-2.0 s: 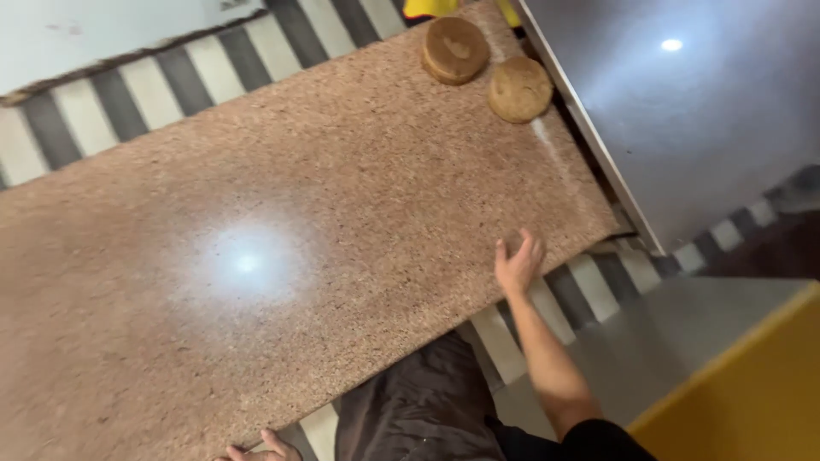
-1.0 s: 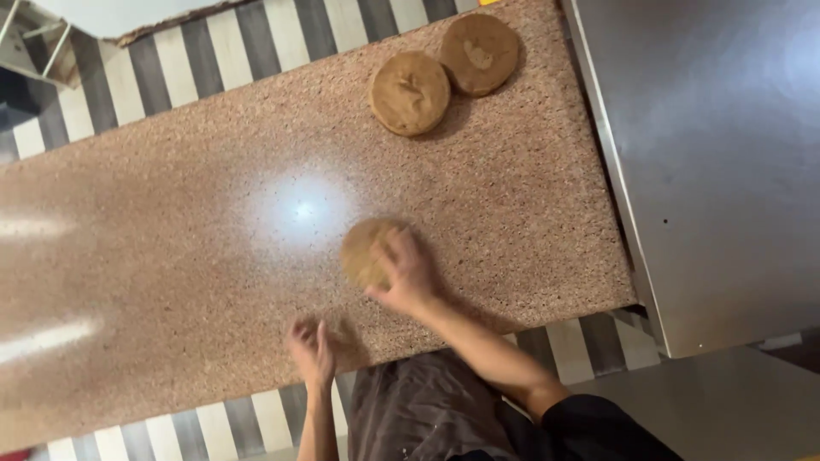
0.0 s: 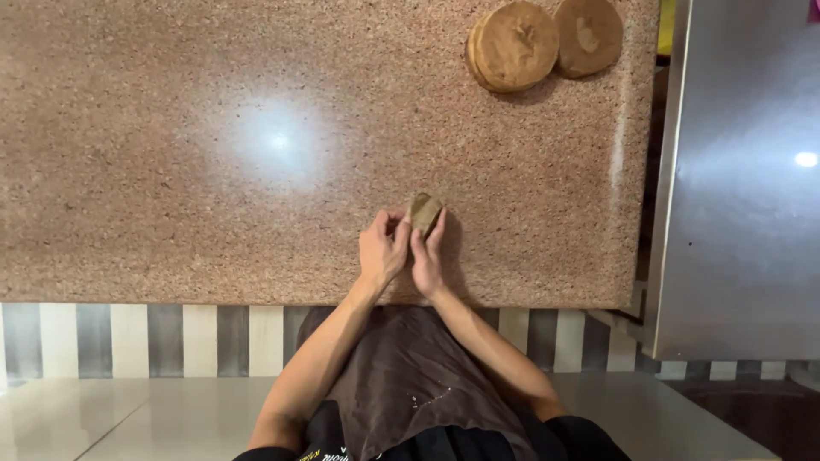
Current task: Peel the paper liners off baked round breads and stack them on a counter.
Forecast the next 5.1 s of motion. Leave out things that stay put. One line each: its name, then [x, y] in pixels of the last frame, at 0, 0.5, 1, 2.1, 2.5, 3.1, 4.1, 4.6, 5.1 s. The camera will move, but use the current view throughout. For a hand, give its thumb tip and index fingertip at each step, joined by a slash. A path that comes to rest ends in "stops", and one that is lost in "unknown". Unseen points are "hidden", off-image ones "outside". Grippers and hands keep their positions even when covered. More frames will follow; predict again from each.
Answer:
pale round bread: [425, 214] [392, 211] [391, 227] [390, 177] [390, 177] [378, 177] [267, 175] stops
cracked golden round bread: [518, 45] [518, 45] [518, 45] [518, 45] [534, 59] [485, 193] [373, 195] [403, 197] [392, 181]
golden round bread: [475, 54] [475, 54] [475, 54] [475, 54] [498, 54] [485, 151] stops
round brown paper liner: hidden hidden [355, 220] [192, 214] [179, 227] stops
round brown paper liner: hidden hidden hidden hidden hidden [484, 185] [318, 189] [220, 179] [169, 208]
left hand: [408, 218]/[402, 215] [354, 216]/[353, 216] [353, 219]/[358, 213] [257, 236]/[219, 222] [318, 231]/[294, 217] [392, 224]/[396, 173] [323, 197]/[322, 193] [191, 184]/[195, 183] [215, 227]/[165, 211]
right hand: [418, 229]/[441, 207] [364, 220]/[411, 205] [364, 227]/[409, 206] [450, 100]/[483, 75] [496, 103]/[535, 54] [509, 217]/[493, 191] [369, 209]/[389, 194] [418, 210]/[409, 198] [376, 210]/[381, 183]

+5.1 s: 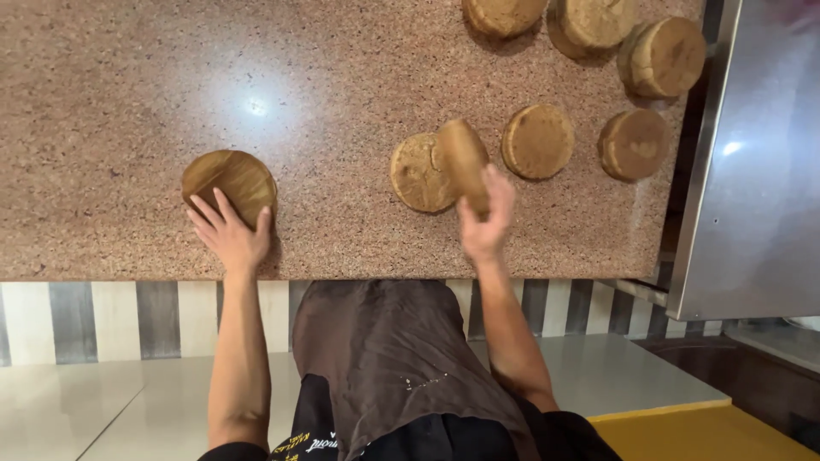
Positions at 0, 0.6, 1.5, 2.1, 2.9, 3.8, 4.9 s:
cracked golden round bread: [464, 166] [429, 164] [411, 164] stops
golden round bread: [538, 141] [541, 139] [496, 190] [509, 213] [416, 156] [412, 162] [423, 147]
dark brown round bread: [634, 143] [634, 143] [634, 143] [634, 143] [634, 143] [578, 176] [504, 176]
round brown paper liner: [229, 190] [198, 170] stops
round brown paper liner: hidden hidden [501, 188] [369, 129] [266, 192] stops
left hand: [262, 209]/[207, 190] [459, 224]/[448, 178] [502, 197]/[499, 195] [324, 110]/[329, 110] [413, 156]/[385, 126] [418, 168]/[390, 148] [488, 224]/[490, 210]
right hand: [466, 199]/[477, 172] [508, 160]/[571, 129] [495, 215]/[513, 197] [557, 229]/[550, 191] [456, 174]/[482, 143] [532, 196]/[589, 175] [501, 227]/[467, 189]

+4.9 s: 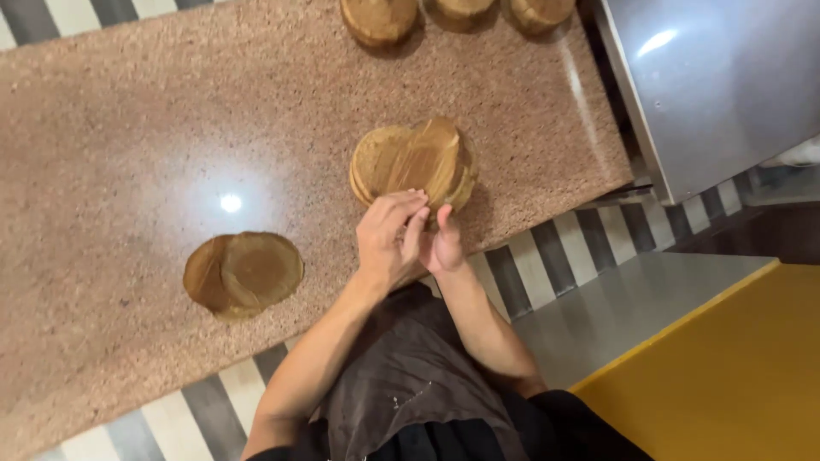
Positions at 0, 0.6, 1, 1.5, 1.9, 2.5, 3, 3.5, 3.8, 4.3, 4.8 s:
dark brown round bread: [438, 169] [368, 216] [377, 166] [380, 169] stops
cracked golden round bread: [379, 15] [379, 15] [379, 15] [379, 15] [379, 15] outside [367, 167] [206, 277] [216, 276] [253, 280] [262, 251]
round brown paper liner: [420, 160] [230, 216] [223, 273] [260, 309] [306, 287] [250, 277] [232, 300] stops
torn brown paper liner piece: hidden hidden hidden hidden hidden hidden hidden hidden hidden [268, 247] [223, 390]
torn brown paper liner piece: hidden hidden hidden hidden hidden hidden hidden hidden hidden [258, 309] [254, 283]
left hand: [429, 215]/[425, 202] [174, 234]/[184, 235] [217, 281]/[179, 278] [335, 189]/[321, 168] [345, 273]/[304, 249] [267, 258]/[225, 252] [295, 243]/[255, 214] [200, 309]/[186, 296] [201, 305]/[203, 294] [137, 306]/[146, 304] [207, 280]/[197, 276]
right hand: [454, 213]/[415, 193] [402, 229]/[385, 203] [386, 209]/[387, 173] [425, 163]/[434, 143] [452, 89]/[458, 84] [404, 33]/outside [429, 200]/[392, 154] [228, 319]/[239, 268] [237, 323]/[247, 264] [276, 272]/[269, 249] [289, 253]/[280, 225]

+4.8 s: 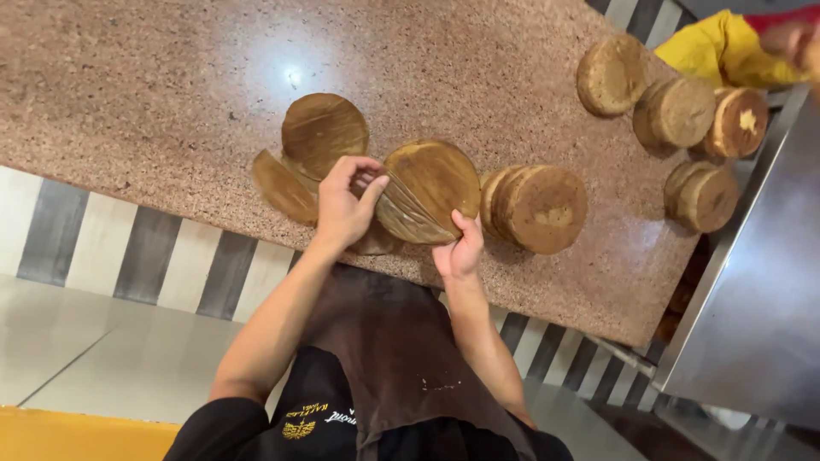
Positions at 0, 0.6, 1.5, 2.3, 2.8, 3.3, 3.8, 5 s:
cracked golden round bread: [429, 191] [429, 157] [452, 134] [524, 152] stops
round brown paper liner: [373, 239] [373, 239] [374, 208] hidden hidden hidden hidden hidden
torn brown paper liner piece: [283, 187] [283, 187] [283, 187] [283, 187] [283, 187] [349, 190] [263, 274] hidden
torn brown paper liner piece: [407, 211] [374, 215] [300, 162] [434, 191] hidden hidden hidden hidden
left hand: [378, 177]/[373, 165] [336, 225]/[338, 226] [372, 191]/[336, 152] [276, 320]/[260, 320] [350, 234]/[336, 234] [368, 172]/[353, 176] [294, 220]/[294, 228] [390, 138]/[375, 72]
right hand: [458, 214]/[461, 183] [460, 164]/[447, 150] [411, 200]/[428, 165] [420, 202]/[456, 163] [658, 229]/[725, 211] unknown

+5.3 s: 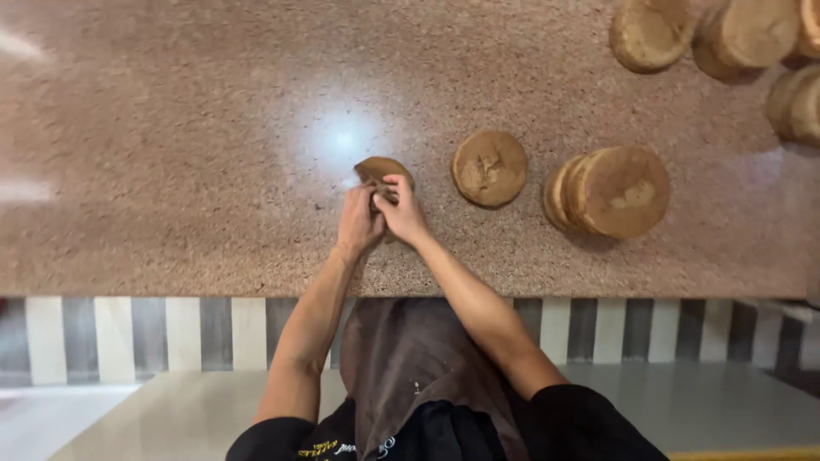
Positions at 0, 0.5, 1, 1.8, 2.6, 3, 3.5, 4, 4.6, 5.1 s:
dark brown round bread: [623, 191] [623, 191] [623, 191] [618, 212] hidden hidden hidden hidden hidden [746, 257]
cracked golden round bread: [489, 168] [489, 168] [489, 168] [596, 188] [617, 212] [597, 214] [742, 271] [800, 267] stops
pale round bread: [758, 28] [758, 28] [758, 28] [758, 28] [758, 28] [758, 28] [758, 28] [758, 28] [705, 147] [584, 229]
crumpled bunch of paper liners: [383, 182] [354, 178] [335, 192] stops
left hand: [377, 207]/[371, 184] [393, 191]/[362, 153] [487, 185]/[444, 161] [628, 193]/[585, 161] [582, 188]/[586, 192] [578, 193]/[590, 193] [710, 240]/[687, 232] [727, 185]/[668, 177] [701, 177]/[694, 156] [593, 254]/[590, 245]
right hand: [378, 194]/[385, 178] [527, 263]/[529, 258] [693, 245]/[683, 234] [658, 215]/[618, 199] [671, 226]/[639, 206] [625, 236]/[601, 220] [742, 286]/[713, 265] outside [776, 328]/[797, 317] [601, 246]/[592, 236]

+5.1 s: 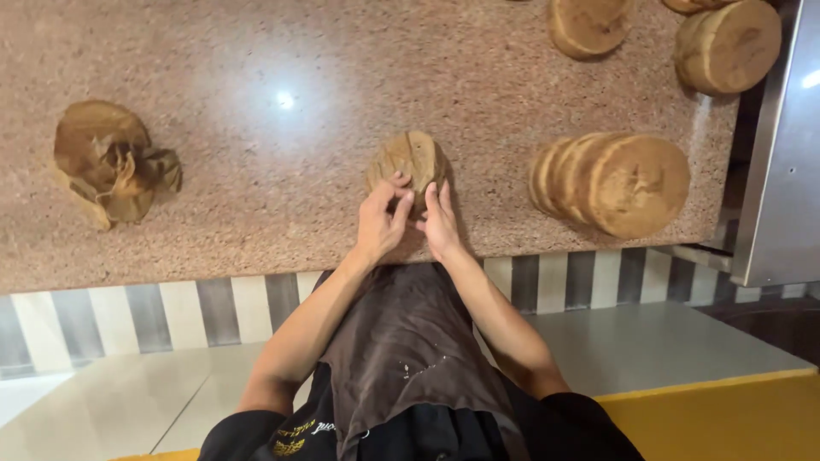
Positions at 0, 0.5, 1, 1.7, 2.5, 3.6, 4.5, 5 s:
pale round bread: [407, 169] [366, 171] [340, 177] [336, 183] [364, 190] [345, 188] [409, 181] [408, 188]
crumpled bunch of paper liners: [115, 163] [115, 163] [115, 163] [115, 163] [115, 163] [115, 163] [115, 163] [158, 131]
torn brown paper liner: [405, 166] [344, 180] [334, 216] [321, 206] [190, 171] [190, 188] [190, 188] hidden
left hand: [411, 198]/[405, 189] [290, 157]/[294, 153] [338, 193]/[327, 180] [297, 171]/[297, 169] [134, 151]/[115, 143] [311, 192]/[303, 190] [177, 213]/[95, 208] [169, 135]/[153, 132]
right hand: [432, 185]/[439, 173] [378, 195]/[394, 167] [344, 201]/[374, 163] [345, 200]/[363, 164] [380, 200]/[396, 169] [360, 204]/[378, 172] [372, 203]/[392, 168] [335, 214]/[353, 182]

